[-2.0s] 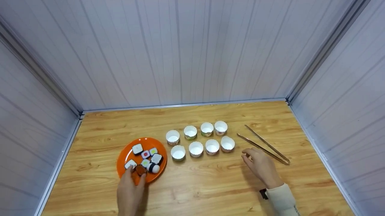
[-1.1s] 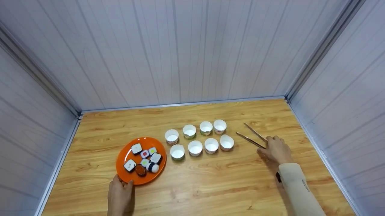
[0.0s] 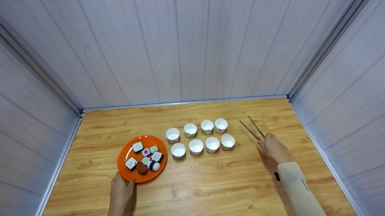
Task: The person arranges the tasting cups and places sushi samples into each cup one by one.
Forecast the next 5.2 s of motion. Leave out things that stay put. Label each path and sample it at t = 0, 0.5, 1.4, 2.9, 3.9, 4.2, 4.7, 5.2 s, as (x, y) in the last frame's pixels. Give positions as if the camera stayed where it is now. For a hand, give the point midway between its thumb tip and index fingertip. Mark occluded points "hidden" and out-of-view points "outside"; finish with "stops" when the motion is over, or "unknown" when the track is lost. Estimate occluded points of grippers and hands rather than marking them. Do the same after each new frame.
metal tongs: (259, 136) (247, 131) (197, 147) (159, 172) (156, 172) (156, 172) (157, 166) (180, 141)
orange roe sushi: (141, 168) (141, 168) (141, 168) (141, 168) (140, 168) (139, 168) (139, 160) (164, 132)
right hand: (261, 140) (249, 135) (203, 151) (165, 174) (160, 174) (160, 174) (162, 168) (183, 145)

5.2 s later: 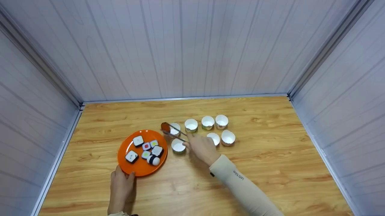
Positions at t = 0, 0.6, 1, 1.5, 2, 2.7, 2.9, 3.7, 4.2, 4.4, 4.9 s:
metal tongs: (181, 136) (189, 135) (189, 136) (189, 137) (181, 147) (173, 166) (173, 167) (173, 167) (179, 154) (189, 143) (205, 132)
orange roe sushi: (165, 127) (173, 127) (174, 129) stops
white nigiri with black band: (153, 160) (153, 160) (153, 160) (153, 160) (153, 160) (153, 160) (153, 160) (153, 160) (158, 145) (169, 133) (190, 121)
right hand: (184, 141) (190, 137) (191, 140) (191, 139) (185, 151) (178, 170) (178, 170) (176, 169) (181, 156) (190, 146) (207, 135)

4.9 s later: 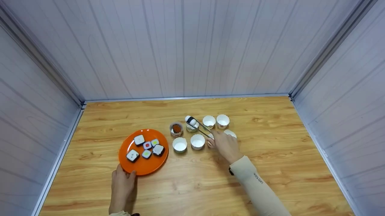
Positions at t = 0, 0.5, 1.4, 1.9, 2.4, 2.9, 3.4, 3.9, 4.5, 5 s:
metal tongs: (206, 131) (207, 132) (206, 134) (191, 143) (177, 154) (176, 155) (176, 156) (183, 147) (212, 133) (223, 129)
large square sushi roll with pale center: (158, 150) (158, 150) (158, 150) (158, 150) (158, 150) (158, 150) (157, 151) (163, 138) (193, 121) (207, 117)
right hand: (208, 135) (209, 136) (206, 138) (192, 146) (181, 157) (180, 158) (179, 159) (184, 148) (210, 136) (222, 133)

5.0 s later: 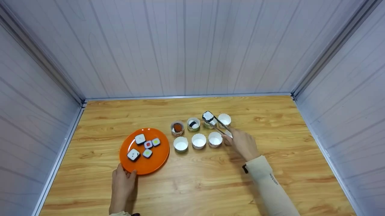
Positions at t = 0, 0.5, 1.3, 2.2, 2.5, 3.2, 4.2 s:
metal tongs: (225, 129) (226, 130) (226, 130) (182, 143) (168, 150) (154, 160) (155, 157)
right hand: (224, 132) (224, 132) (224, 133) (181, 145) (168, 151) (157, 162) (158, 160)

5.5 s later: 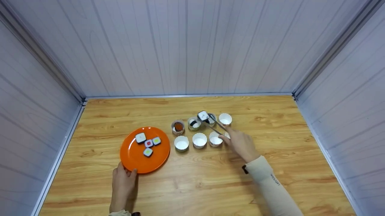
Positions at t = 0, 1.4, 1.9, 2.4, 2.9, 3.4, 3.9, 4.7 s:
metal tongs: (221, 130) (240, 131) (231, 130) (205, 136) (181, 144) (176, 145) (176, 146) (179, 145)
large square sushi roll with dotted center: (203, 116) (225, 121) stops
right hand: (220, 132) (239, 133) (230, 134) (205, 139) (183, 146) (179, 149) (179, 149) (183, 148)

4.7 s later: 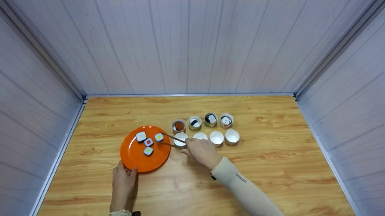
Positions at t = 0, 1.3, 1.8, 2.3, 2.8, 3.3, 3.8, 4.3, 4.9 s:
metal tongs: (180, 145) (201, 147) (199, 148) (177, 156) (169, 158) (169, 158) (170, 157) (186, 155) (214, 149)
small sushi roll with yellow center: (159, 137) (182, 142) stops
small sushi roll with green center: (149, 151) (149, 151) (149, 151) (149, 151) (149, 151) (149, 151) (150, 149) (163, 145) (193, 136)
right hand: (184, 148) (204, 152) (200, 152) (180, 158) (173, 162) (171, 161) (173, 161) (187, 158) (214, 154)

